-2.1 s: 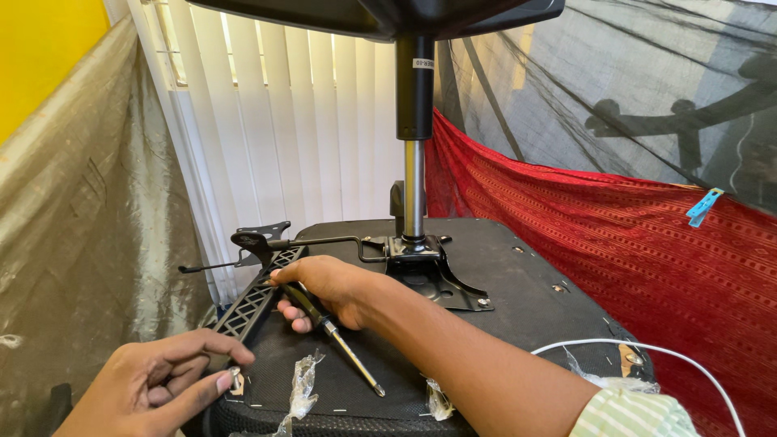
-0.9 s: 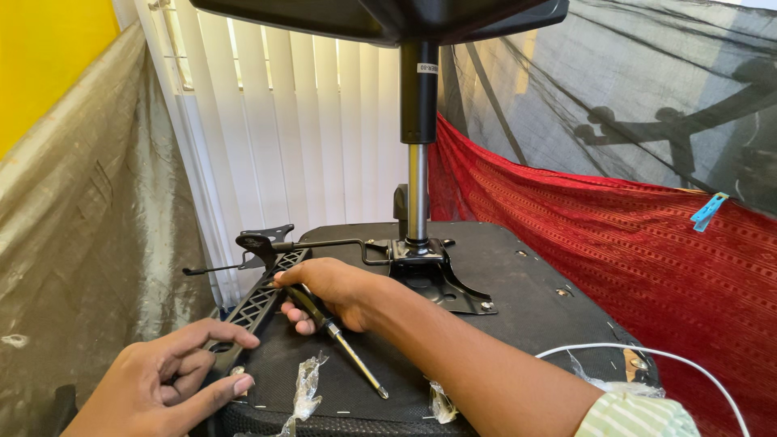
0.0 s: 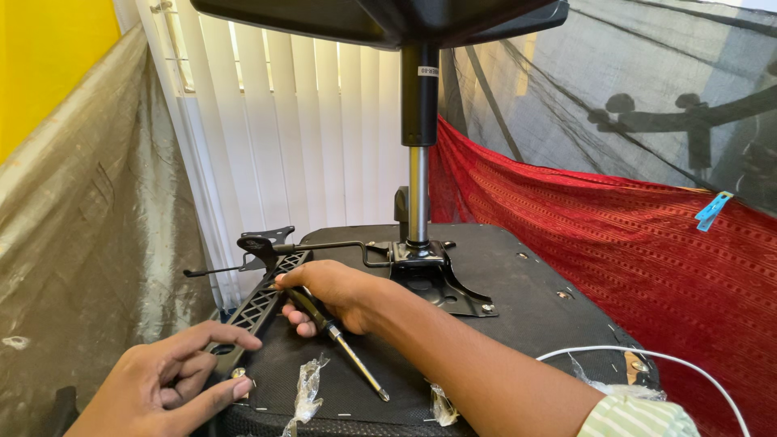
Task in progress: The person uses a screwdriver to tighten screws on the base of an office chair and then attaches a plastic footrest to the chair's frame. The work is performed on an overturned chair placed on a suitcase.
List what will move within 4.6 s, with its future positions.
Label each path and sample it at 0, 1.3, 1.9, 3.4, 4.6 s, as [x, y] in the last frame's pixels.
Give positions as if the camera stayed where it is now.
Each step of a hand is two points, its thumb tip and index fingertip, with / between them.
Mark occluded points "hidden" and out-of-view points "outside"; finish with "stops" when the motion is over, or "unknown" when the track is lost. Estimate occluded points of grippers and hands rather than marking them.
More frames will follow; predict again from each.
black-handled screwdriver: [333, 331] [333, 332] [334, 331] [255, 328] [256, 332]
left hand: [238, 389]/[235, 360] [240, 383]/[230, 365] [244, 379]/[226, 367] [199, 347]/[221, 335] [203, 350]/[221, 345]
right hand: [282, 277]/[275, 295] [280, 278]/[276, 296] [281, 277]/[276, 296] [232, 388]/[231, 365] [233, 391]/[244, 363]

